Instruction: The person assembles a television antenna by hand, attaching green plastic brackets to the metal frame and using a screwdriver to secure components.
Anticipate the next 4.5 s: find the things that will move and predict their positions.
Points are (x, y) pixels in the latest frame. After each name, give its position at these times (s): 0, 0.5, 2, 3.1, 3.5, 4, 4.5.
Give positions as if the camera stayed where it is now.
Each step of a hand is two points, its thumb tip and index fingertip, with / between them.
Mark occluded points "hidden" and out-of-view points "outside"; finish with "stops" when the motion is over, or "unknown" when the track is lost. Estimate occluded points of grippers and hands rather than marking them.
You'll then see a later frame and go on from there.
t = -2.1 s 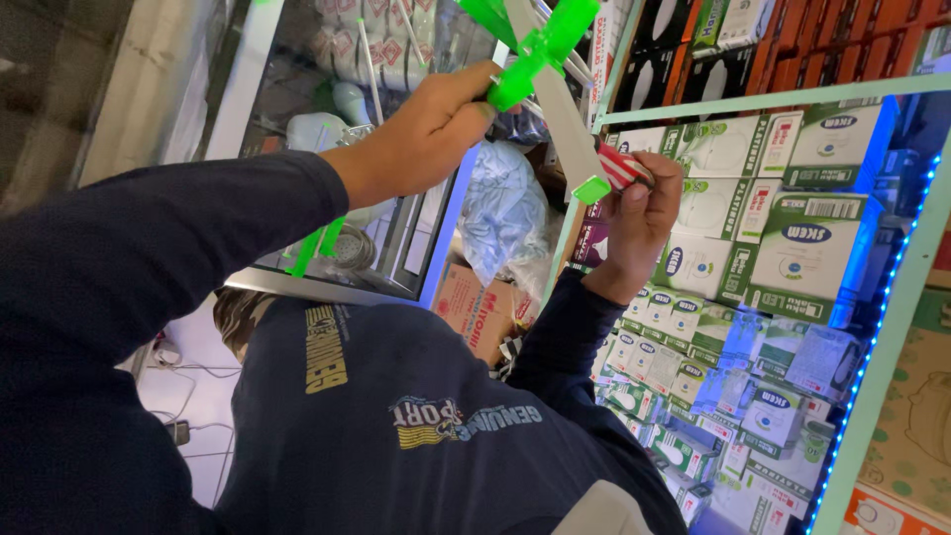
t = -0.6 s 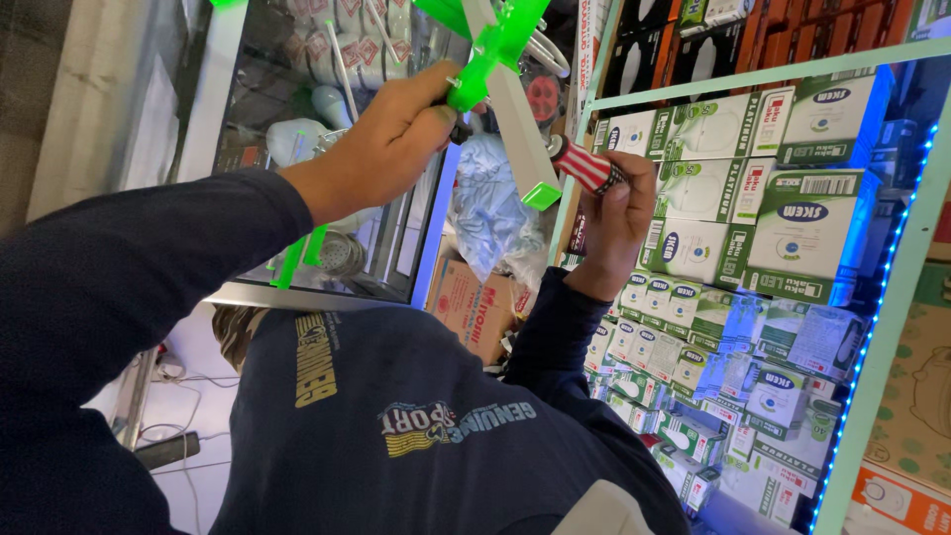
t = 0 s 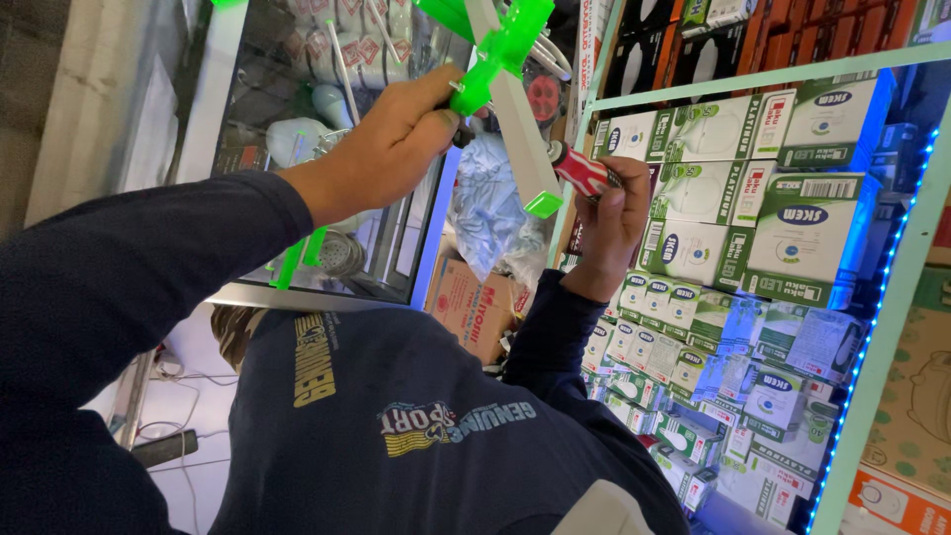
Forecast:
metal TV antenna with green brackets: (495, 45) (497, 46) (464, 47) outside outside (432, 2) outside
screwdriver with American flag handle: (569, 160) (568, 162) (570, 209) (492, 147) (489, 156) (480, 155) (526, 128)
left hand: (451, 120)/(466, 118) (451, 115)/(472, 113) (421, 51)/(454, 47) (354, 16)/(366, 13) (359, 52)/(380, 56) (369, 57)/(388, 65) (379, 52)/(393, 62)
right hand: (621, 188)/(611, 164) (607, 192)/(617, 171) (541, 251)/(543, 210) (500, 197)/(522, 155) (501, 203)/(520, 162) (495, 204)/(513, 161) (544, 170)/(573, 142)

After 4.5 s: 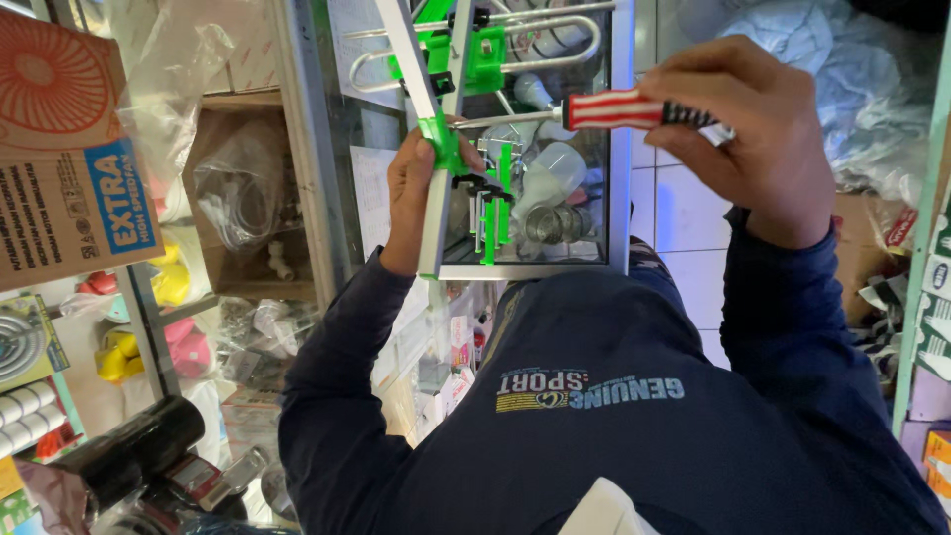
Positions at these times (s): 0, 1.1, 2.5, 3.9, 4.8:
metal TV antenna with green brackets: (450, 62) (477, 84) (475, 165) (470, 149) (466, 77)
screwdriver with American flag handle: (582, 111) (595, 131) (580, 135) (578, 155) (553, 171)
left hand: (421, 143)/(458, 127) (479, 153)/(506, 116) (448, 144)/(487, 152) (448, 140)/(485, 152) (452, 141)/(496, 115)
right hand: (647, 134)/(654, 89) (673, 136)/(686, 88) (597, 169)/(600, 128) (574, 180)/(577, 169) (566, 185)/(564, 175)

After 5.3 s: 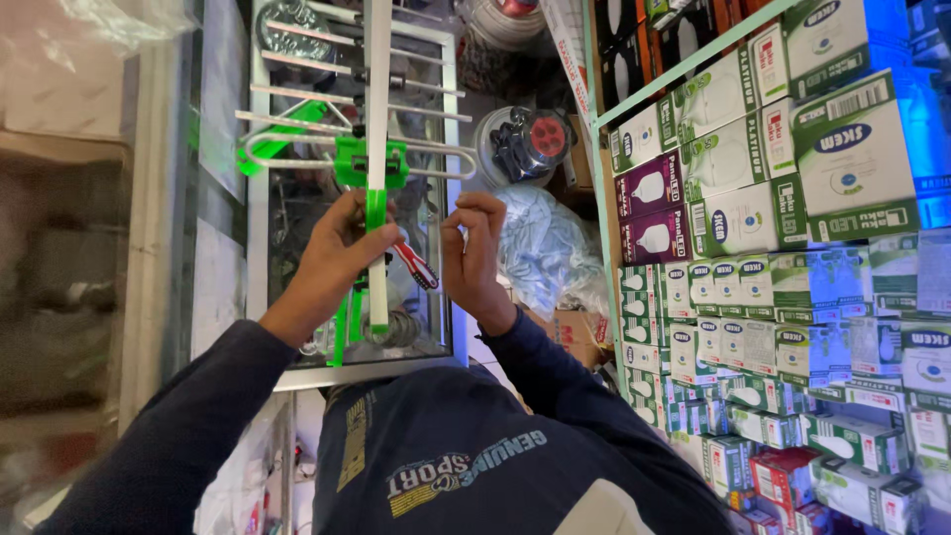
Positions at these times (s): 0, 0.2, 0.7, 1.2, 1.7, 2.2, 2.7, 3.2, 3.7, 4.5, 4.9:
metal TV antenna with green brackets: (374, 152) (378, 159) (383, 160) (390, 168) (396, 171) (397, 169) (396, 167) (376, 175) (372, 192) (377, 185) (378, 188)
left hand: (390, 232)/(389, 215) (395, 234)/(396, 223) (402, 244)/(388, 227) (411, 255)/(400, 237) (406, 263)/(396, 252) (405, 268)/(417, 247) (401, 260)/(405, 243) (358, 221)/(348, 217) (348, 220)/(344, 216) (376, 239)/(371, 240) (376, 247)/(375, 244)
right hand: (450, 227)/(450, 223) (426, 221)/(430, 219) (421, 238)/(416, 238) (424, 250)/(417, 251) (425, 255)/(416, 253) (420, 254)/(408, 246) (418, 253)/(418, 231) (390, 247)/(396, 203) (389, 242)/(385, 202) (396, 232)/(398, 191) (398, 231)/(400, 192)

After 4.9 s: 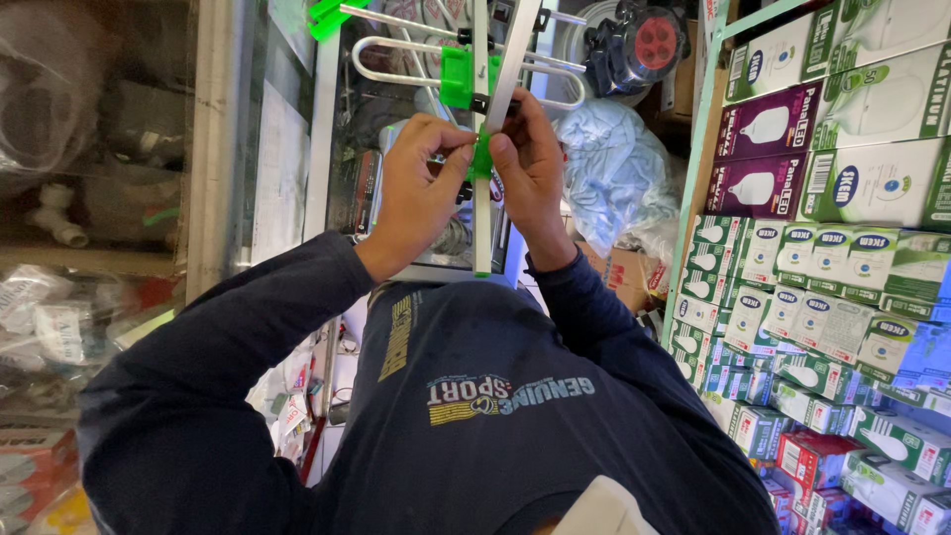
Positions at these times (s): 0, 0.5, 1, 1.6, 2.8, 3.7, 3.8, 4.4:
screwdriver with American flag handle: hidden hidden (515, 165) (515, 165) (627, 171) (626, 171) (625, 171) (672, 137)
left hand: (469, 150)/(468, 146) (473, 153)/(470, 139) (490, 200)/(472, 132) (472, 203)/(460, 139) stops
right hand: (496, 136)/(506, 88) (494, 138)/(507, 88) (485, 136)/(498, 88) (532, 167)/(532, 154) (588, 231)/(587, 197) (585, 231)/(584, 198) (585, 230)/(583, 196) (627, 185)/(625, 156)

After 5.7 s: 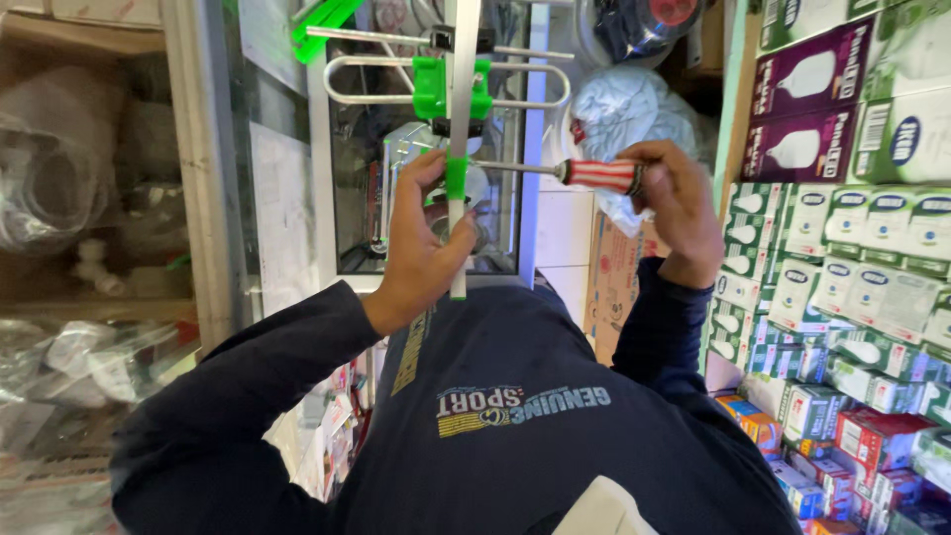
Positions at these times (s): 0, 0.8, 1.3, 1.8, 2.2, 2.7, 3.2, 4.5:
right hand: (642, 170)/(630, 151) (630, 200)/(642, 163) (636, 181)/(649, 153) (647, 186)/(644, 159) (639, 200)/(650, 162) (642, 180)/(647, 153) (645, 177)/(641, 151) (648, 189)/(652, 157)

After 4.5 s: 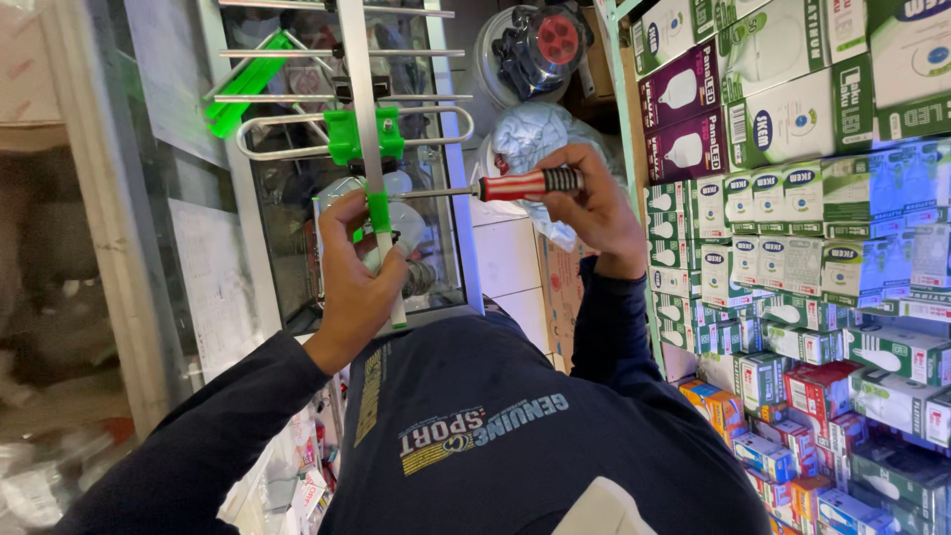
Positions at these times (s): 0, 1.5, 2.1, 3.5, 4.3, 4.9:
right hand: (552, 198)/(549, 170) (549, 210)/(552, 169) (548, 178)/(537, 166) (545, 210)/(550, 175) (550, 197)/(543, 162) (543, 185)/(550, 147)

